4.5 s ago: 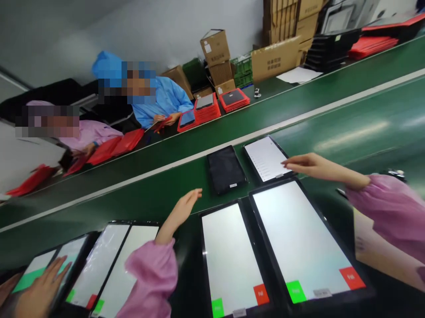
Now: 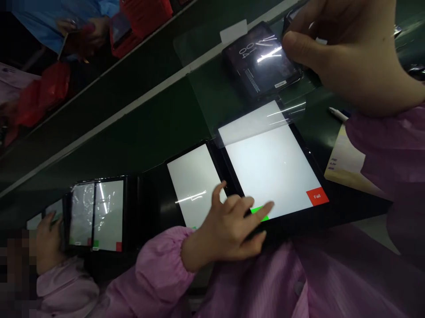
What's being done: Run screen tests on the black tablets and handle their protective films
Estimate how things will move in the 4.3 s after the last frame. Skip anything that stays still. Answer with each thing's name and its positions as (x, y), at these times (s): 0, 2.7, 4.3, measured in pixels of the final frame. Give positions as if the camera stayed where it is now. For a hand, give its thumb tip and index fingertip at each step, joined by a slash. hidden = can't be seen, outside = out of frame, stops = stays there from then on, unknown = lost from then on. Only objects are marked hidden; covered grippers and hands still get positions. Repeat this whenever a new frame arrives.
clear protective film: hidden (172, 235) (153, 121)
left hand: (258, 230)/(271, 208) (102, 275)/(108, 259) (214, 266)/(212, 227)
right hand: (281, 47)/(291, 53) (249, 279)/(252, 268) (166, 106)/(175, 107)

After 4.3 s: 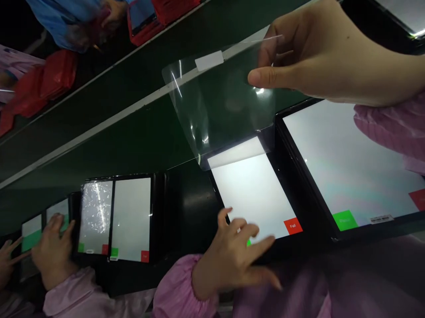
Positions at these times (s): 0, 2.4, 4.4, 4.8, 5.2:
black tablet: (252, 193) (252, 193) (261, 200) (264, 204) (264, 204)
black tablet: (359, 163) (359, 163) (348, 175) (371, 189) (371, 189)
left hand: (285, 280)/(269, 232) (221, 237)/(200, 213) (192, 155)/(209, 148) (228, 234)/(214, 213) (235, 240)/(220, 219)
right hand: (243, 83)/(264, 82) (398, 153)/(376, 138) (400, 47)/(334, 89) outside/(417, 239) (408, 254)/(377, 245)

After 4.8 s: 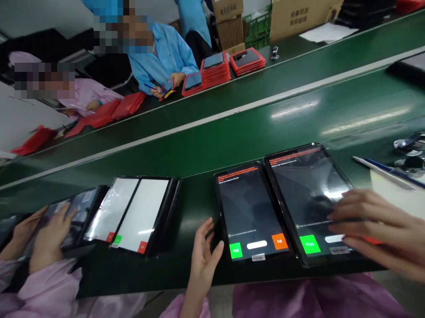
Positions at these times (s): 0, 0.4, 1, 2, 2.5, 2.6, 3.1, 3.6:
left hand: (217, 238)/(210, 221) (222, 246)/(213, 227) (223, 190)/(220, 177) (227, 186)/(230, 181) (224, 193)/(226, 183) (225, 195)/(227, 183) (256, 191)/(250, 176) (260, 194)/(258, 184)
right hand: (349, 228)/(335, 231) (345, 255)/(325, 248) (286, 167)/(278, 158) (288, 167)/(282, 167) (319, 150)/(313, 145) (325, 152)/(321, 142) (321, 144)/(310, 140) (324, 158)/(315, 137)

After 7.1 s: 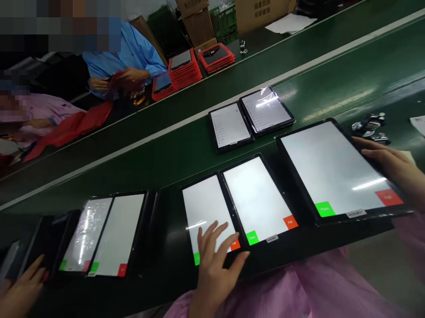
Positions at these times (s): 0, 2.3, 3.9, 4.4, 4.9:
black tablet: (337, 170) (312, 176) stops
clear protective film: hidden (318, 205) (305, 131) hidden hidden
clear protective film: hidden hidden (279, 209) (265, 226) (253, 241)
left hand: (240, 248)/(237, 238) (276, 214)/(284, 213) (281, 212)/(279, 216) unknown
right hand: (354, 151)/(340, 141) (402, 240)/(364, 250) (330, 121)/(336, 121) (329, 212)/(313, 207) (299, 296)/(307, 285)

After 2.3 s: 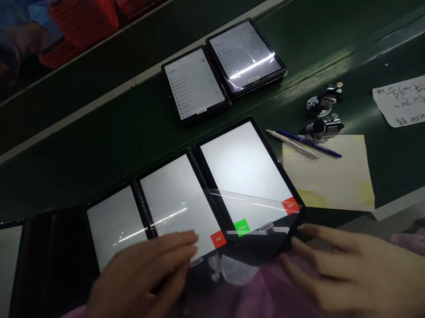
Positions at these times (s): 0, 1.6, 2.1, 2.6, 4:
clear protective film: (246, 228) (229, 120) hidden hidden hidden
clear protective film: hidden (179, 254) (171, 270) (164, 282) (130, 151)
left hand: (181, 255)/(197, 249) (177, 262)/(180, 263) unknown
right hand: (327, 294)/(290, 284) (260, 101)/(272, 101) (253, 242)/(246, 224) outside (158, 133)/(151, 132)

